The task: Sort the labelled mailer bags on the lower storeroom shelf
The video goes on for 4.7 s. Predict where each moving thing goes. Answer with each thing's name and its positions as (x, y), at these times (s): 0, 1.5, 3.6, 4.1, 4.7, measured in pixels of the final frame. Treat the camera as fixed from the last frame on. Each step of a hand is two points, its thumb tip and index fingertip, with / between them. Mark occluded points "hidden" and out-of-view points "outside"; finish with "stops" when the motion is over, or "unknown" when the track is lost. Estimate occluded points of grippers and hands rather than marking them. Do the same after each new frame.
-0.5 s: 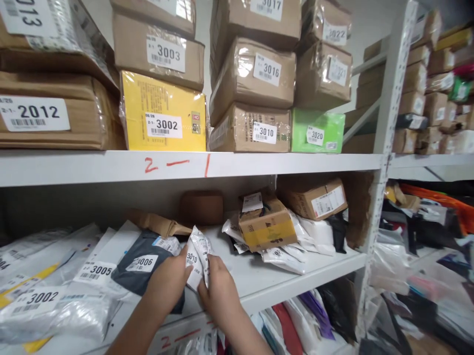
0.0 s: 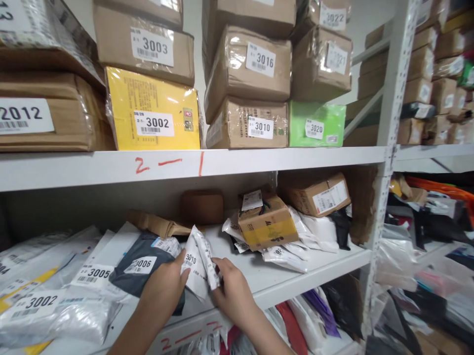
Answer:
dark grey mailer 3006: (144, 268) (144, 275) (155, 282) stops
white mailer 3016: (199, 262) (185, 261) (201, 259) (196, 265) (187, 282)
black and white mailer 3018: (233, 234) (233, 234) (235, 236) (228, 229) (207, 254)
flat brown cardboard package: (157, 226) (170, 205) (174, 207) stops
left hand: (186, 269)/(186, 252) (191, 228)/(186, 224) (191, 298)/(207, 272) (188, 298)/(203, 265) (194, 267)/(204, 229)
right hand: (217, 287)/(206, 263) (174, 302)/(194, 244) (237, 241)/(231, 218) (240, 238)/(236, 228) (206, 299)/(215, 247)

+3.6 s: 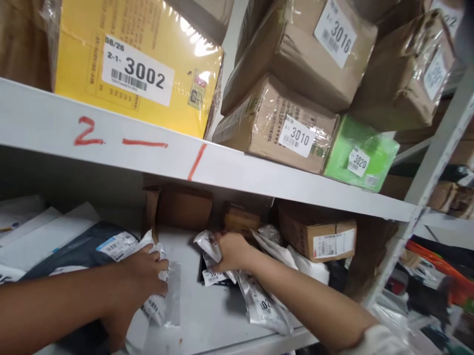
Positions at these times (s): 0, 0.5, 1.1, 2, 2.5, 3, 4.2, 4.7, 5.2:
white mailer 3016: (157, 288) (141, 307) (109, 350) (109, 350) (109, 350) (109, 350) hidden hidden hidden
black and white mailer 3018: (212, 258) (207, 247) (166, 287) (156, 322) (151, 335) hidden outside stops
white mailer 3023: (263, 304) (263, 304) (263, 304) (204, 283) (198, 316) hidden hidden hidden hidden
white mailer pair 3024 and 3025: (278, 251) (278, 251) (278, 251) (278, 251) (253, 268) (222, 285) (223, 308) stops
small white printed mailer: hidden hidden hidden hidden hidden (266, 281) (250, 276) (258, 301) (251, 302)
crumpled glossy white mailer: (270, 235) (270, 235) (270, 235) (270, 235) (270, 235) (270, 235) (270, 235) (264, 241) (263, 275)
left hand: (125, 340)/(162, 297) (119, 345)/(159, 289) (143, 299)/(175, 241) (134, 311)/(181, 275) (185, 329)/(199, 289) unknown
right hand: (212, 262)/(214, 230) (217, 260)/(216, 244) (146, 347)/(183, 266) (215, 285)/(207, 270) (260, 298)/(255, 258) (229, 305)/(230, 284) (249, 301)/(241, 273) (270, 249)/(265, 233) (273, 306)/(270, 274)

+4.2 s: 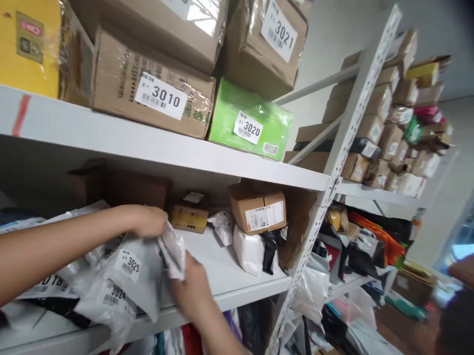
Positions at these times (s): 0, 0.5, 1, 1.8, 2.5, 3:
small white printed mailer: (173, 250) (170, 270) (161, 272) stops
crumpled glossy white mailer: (221, 226) (214, 224) (186, 248) (194, 266) (192, 266) (181, 265)
white padded parcel: (249, 250) (249, 250) (249, 250) (249, 250) (249, 250) (205, 253)
black plastic mailer: (270, 249) (270, 249) (270, 249) (270, 249) (264, 235) (228, 232)
right hand: (175, 275)/(175, 251) (219, 230)/(218, 216) (194, 275)/(197, 248) unknown

